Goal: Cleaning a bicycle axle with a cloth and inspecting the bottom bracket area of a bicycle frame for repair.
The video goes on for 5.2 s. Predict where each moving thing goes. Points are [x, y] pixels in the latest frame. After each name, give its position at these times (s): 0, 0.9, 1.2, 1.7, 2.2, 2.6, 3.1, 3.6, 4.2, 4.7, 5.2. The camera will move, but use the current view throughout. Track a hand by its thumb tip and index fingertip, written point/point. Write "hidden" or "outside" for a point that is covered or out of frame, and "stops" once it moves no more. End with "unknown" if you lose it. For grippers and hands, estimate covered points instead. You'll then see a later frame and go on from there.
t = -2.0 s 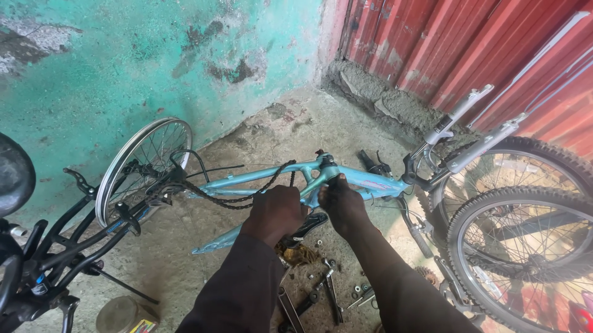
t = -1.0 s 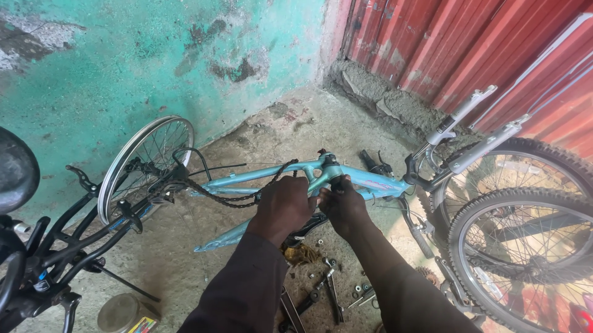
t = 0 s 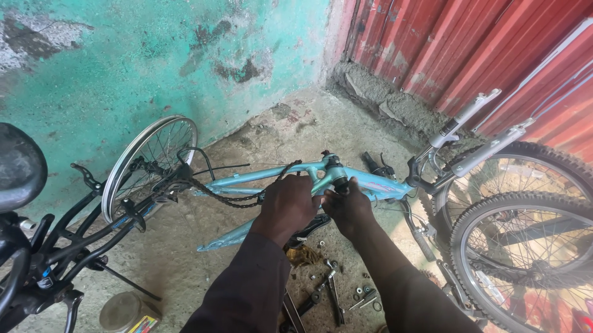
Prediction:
black bottom bracket cup: [342, 187] [341, 185] [341, 186] [345, 193] [350, 204] [330, 238] [321, 221] [321, 216] [333, 214] [318, 242] [331, 257]
left hand: [314, 195]/[305, 196] [315, 196]/[304, 197] [315, 196]/[305, 196] [310, 198]/[300, 197] [321, 210]/[322, 193] [340, 264]/[343, 230] [327, 239]/[327, 205] [330, 233]/[328, 205] [334, 232]/[334, 196] [329, 249]/[328, 241] [338, 264]/[337, 251]
right hand: [345, 176]/[345, 187] [336, 180]/[341, 186] [335, 180]/[341, 185] [339, 194]/[340, 194] [364, 210]/[351, 198] [347, 234]/[324, 248] [342, 225]/[330, 228] [338, 222]/[331, 225] [354, 221]/[353, 226] [367, 249]/[370, 245] [365, 254]/[365, 255]

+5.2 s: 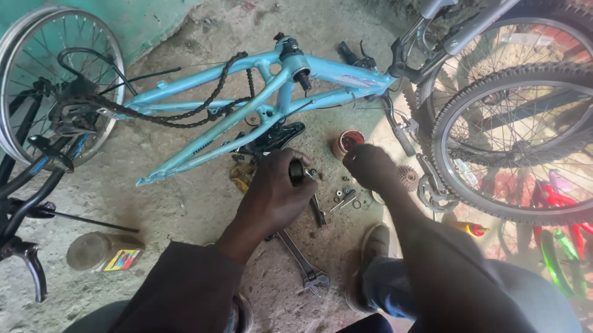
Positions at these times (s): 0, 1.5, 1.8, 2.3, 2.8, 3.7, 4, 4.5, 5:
black bottom bracket cup: [297, 171] hidden hidden [224, 138] [239, 128] [231, 119] [221, 113] [203, 105] [177, 92]
dirty yellow cloth: [242, 174] [242, 174] [247, 182] [256, 196] [265, 210] [196, 176] [201, 189] [220, 204] [235, 239]
left hand: [306, 178]/[306, 163] [242, 152]/[246, 138] [250, 148]/[252, 143] [251, 133]/[255, 133] [268, 128]/[256, 133] [270, 118]/[253, 121] [263, 126]/[249, 122] [247, 123]/[216, 117] [228, 98]/[205, 99]
right hand: [347, 161]/[348, 161] [281, 154]/[280, 156] [275, 154]/[274, 151] [275, 174]/[277, 164] [339, 129]/[321, 131] [262, 146]/[275, 118] [282, 137]/[273, 133] [290, 157]/[297, 151] [282, 167]/[253, 146]

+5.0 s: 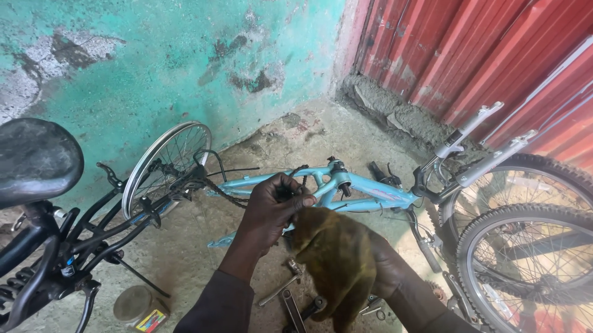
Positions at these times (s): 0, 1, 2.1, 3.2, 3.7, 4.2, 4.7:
black bottom bracket cup: [284, 192] [323, 224] [313, 230] hidden hidden hidden hidden
dirty yellow cloth: [335, 262] [339, 249] [337, 241] [354, 239] [350, 227] [337, 228] [354, 236]
left hand: [311, 199]/[296, 198] [332, 225]/[333, 219] [324, 204]/[324, 202] [251, 200]/[235, 171] [336, 222]/[336, 200] [305, 191]/[316, 207] [325, 214]/[329, 216]
right hand: [335, 245]/[317, 230] [348, 213]/[344, 218] [343, 216]/[337, 221] [361, 211]/[360, 212] [367, 198]/[353, 202] [370, 188]/[356, 197] [373, 214]/[359, 221]

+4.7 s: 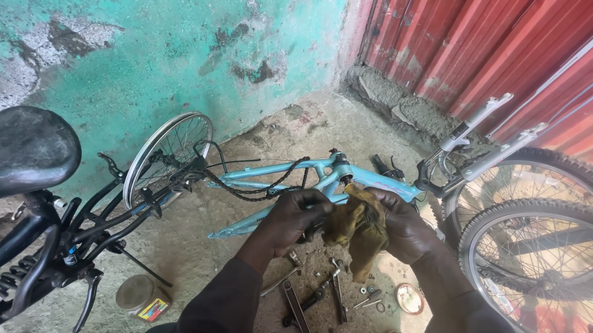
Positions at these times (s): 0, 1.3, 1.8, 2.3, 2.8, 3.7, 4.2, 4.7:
black bottom bracket cup: hidden [304, 225] [322, 224] hidden hidden [314, 213] [290, 205] [309, 221]
dirty yellow cloth: [357, 228] [339, 219] [342, 224] [340, 221] [339, 225] [343, 213] [330, 210] [341, 211]
left hand: [327, 206]/[331, 208] [306, 202]/[309, 181] [327, 195]/[330, 206] [327, 205]/[329, 197] [330, 208]/[332, 196] [316, 188]/[320, 182] [285, 171]/[292, 180] [317, 187]/[320, 193]
right hand: [377, 206]/[362, 212] [362, 193]/[350, 197] [352, 190]/[350, 199] [353, 194]/[343, 201] [342, 204]/[340, 203] [362, 185]/[349, 193] [360, 193]/[355, 202] [375, 188]/[384, 193]

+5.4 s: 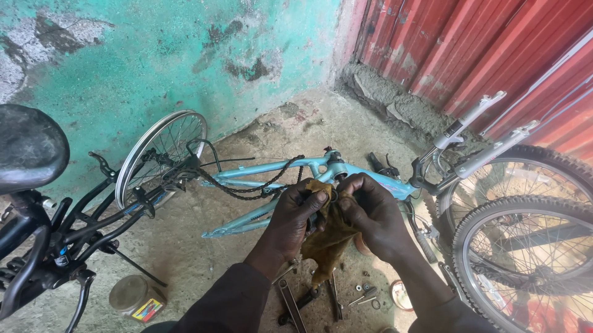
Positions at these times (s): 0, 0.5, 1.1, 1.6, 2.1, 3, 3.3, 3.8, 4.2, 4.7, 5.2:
dirty yellow cloth: [329, 231] [330, 223] [330, 227] [328, 224] [329, 234] [335, 225] [330, 232] [329, 217] [327, 217] [327, 232] [324, 218]
left hand: [324, 191]/[328, 191] [327, 190]/[327, 198] [329, 197]/[329, 185] [328, 191]/[331, 199] [319, 188]/[326, 201] [334, 200]/[333, 199] [330, 197]/[330, 196] [321, 192]/[325, 193] [311, 186]/[314, 187] [327, 205]/[327, 203] [331, 208]/[328, 202]
right hand: [341, 205]/[343, 202] [343, 202]/[342, 201] [348, 195]/[344, 201] [340, 201]/[337, 203] [338, 205]/[337, 199] [347, 192]/[351, 192] [338, 195]/[340, 196] [346, 195]/[350, 198] [342, 196]/[342, 201] [346, 191]/[343, 196] [332, 202]/[333, 196]

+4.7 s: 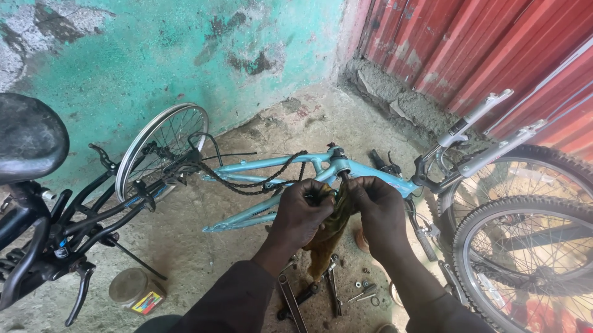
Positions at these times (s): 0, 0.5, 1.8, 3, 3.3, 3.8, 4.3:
dirty yellow cloth: [330, 228] [328, 214] [330, 209] [331, 215] [330, 220] [333, 204] [328, 215]
left hand: [330, 200]/[330, 199] [335, 203]/[332, 198] [333, 190]/[333, 190] [324, 184]/[325, 186] [322, 184]/[323, 185] [332, 188]/[331, 188] [335, 188]/[333, 191]
right hand: [350, 186]/[347, 192] [336, 197]/[337, 191] [337, 192]/[336, 188] [355, 189]/[364, 187] [355, 186]/[353, 184] [344, 189]/[345, 188] [339, 192]/[340, 195]

